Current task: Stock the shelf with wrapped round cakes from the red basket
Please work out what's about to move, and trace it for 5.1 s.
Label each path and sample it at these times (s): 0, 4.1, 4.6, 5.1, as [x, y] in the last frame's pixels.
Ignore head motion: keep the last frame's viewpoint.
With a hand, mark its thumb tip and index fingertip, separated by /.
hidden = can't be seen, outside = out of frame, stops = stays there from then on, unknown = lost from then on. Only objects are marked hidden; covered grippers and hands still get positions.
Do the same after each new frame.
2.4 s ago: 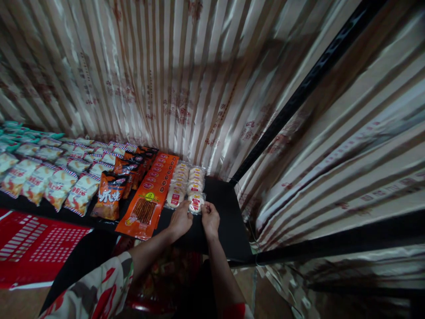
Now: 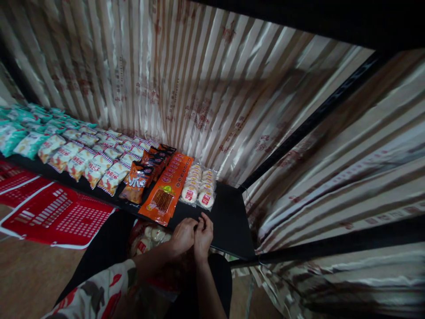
right hand: [204, 221]/[202, 215] [154, 256]/[150, 249] [154, 253]/[149, 248] [159, 251]/[156, 246]

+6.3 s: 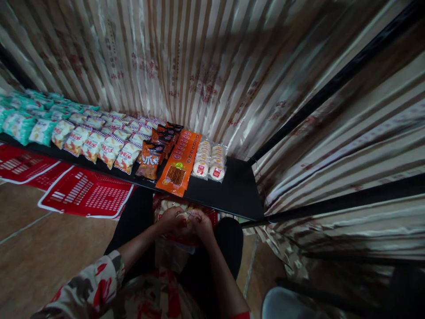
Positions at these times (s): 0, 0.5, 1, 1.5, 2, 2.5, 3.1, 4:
wrapped round white cake with red label: [186, 219] [193, 218] [197, 211] [202, 207] [202, 200] [202, 195] [201, 186] [200, 176]
left hand: [182, 216]/[184, 216] [187, 210]/[188, 212] [192, 204]/[192, 205] [197, 199]/[196, 201] [197, 195]/[196, 196] [191, 196]/[193, 191] [195, 196]/[194, 185] [198, 193]/[199, 181]

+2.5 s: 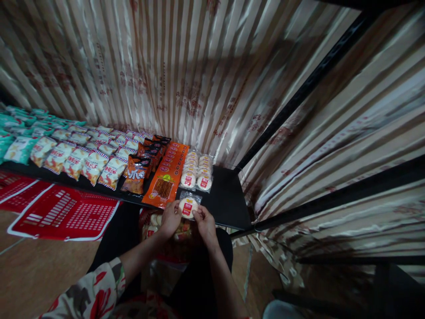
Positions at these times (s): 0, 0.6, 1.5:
wrapped round white cake with red label: [188, 207] [188, 198] [187, 187]
left hand: [178, 209]/[180, 203] [181, 209]/[181, 197] [184, 205]/[185, 192]
right hand: [193, 211]/[193, 208] [194, 200]/[193, 199] [194, 190]/[194, 187]

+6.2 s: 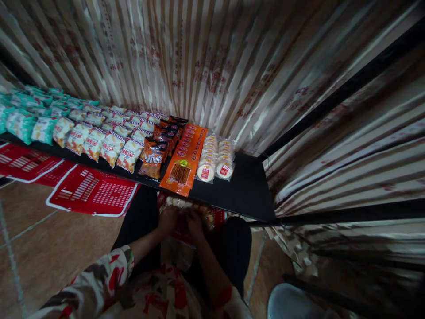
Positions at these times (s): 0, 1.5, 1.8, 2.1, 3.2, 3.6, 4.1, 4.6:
wrapped round white cake with red label: hidden [207, 213] [221, 201] [224, 190] [223, 179] stops
left hand: [180, 211]/[180, 214] [209, 202]/[216, 201] [217, 203]/[225, 198] [217, 205]/[226, 194] [221, 197]/[224, 186] [220, 196]/[224, 185] [220, 197]/[225, 185] [219, 201]/[224, 194]
right hand: [185, 215]/[185, 209] [213, 214]/[208, 210] [229, 204]/[226, 199] [233, 194]/[230, 190] [231, 181]/[230, 179] [230, 180]/[230, 176] [231, 180]/[233, 175] [231, 187]/[232, 181]

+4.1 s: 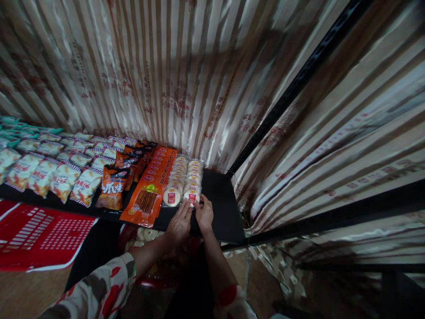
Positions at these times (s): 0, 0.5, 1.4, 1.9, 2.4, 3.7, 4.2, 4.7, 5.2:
wrapped round white cake with red label: hidden hidden hidden hidden hidden [150, 247] [154, 251] [166, 248] [182, 243]
left hand: [187, 222]/[192, 207] [185, 227]/[190, 217] [141, 253]/[144, 245] [134, 250]/[138, 247] [135, 250]/[138, 252] [141, 241]/[145, 239] [146, 243]/[150, 242] [156, 237]/[159, 242] [172, 239]/[172, 235]
right hand: [197, 201]/[200, 195] [196, 209]/[198, 202] [147, 256]/[141, 251] [134, 256]/[131, 255] [140, 253]/[136, 256] [159, 259]/[156, 243] [163, 259]/[160, 246] [172, 252]/[172, 242] [187, 248]/[186, 238]

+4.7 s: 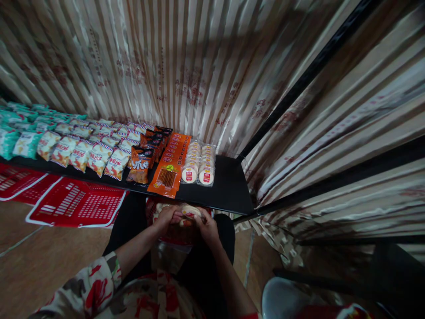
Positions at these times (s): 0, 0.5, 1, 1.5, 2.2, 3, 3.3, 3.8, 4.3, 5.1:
wrapped round white cake with red label: [189, 214] [203, 209] [220, 195] [230, 174] [227, 159] [222, 155] stops
left hand: [180, 205]/[182, 210] [194, 206]/[194, 204] [213, 195]/[214, 193] [223, 171]/[226, 168] [221, 162]/[217, 155] [220, 163]/[217, 156] [220, 163]/[217, 156] [215, 162]/[214, 155] [210, 174]/[207, 161] [210, 171]/[206, 156]
right hand: [195, 215]/[194, 209] [208, 211]/[205, 206] [223, 199]/[221, 193] [234, 176]/[234, 175] [232, 161]/[231, 161] [227, 156]/[227, 155] [227, 156]/[228, 155] [217, 153]/[218, 149] [203, 155]/[204, 151] unknown

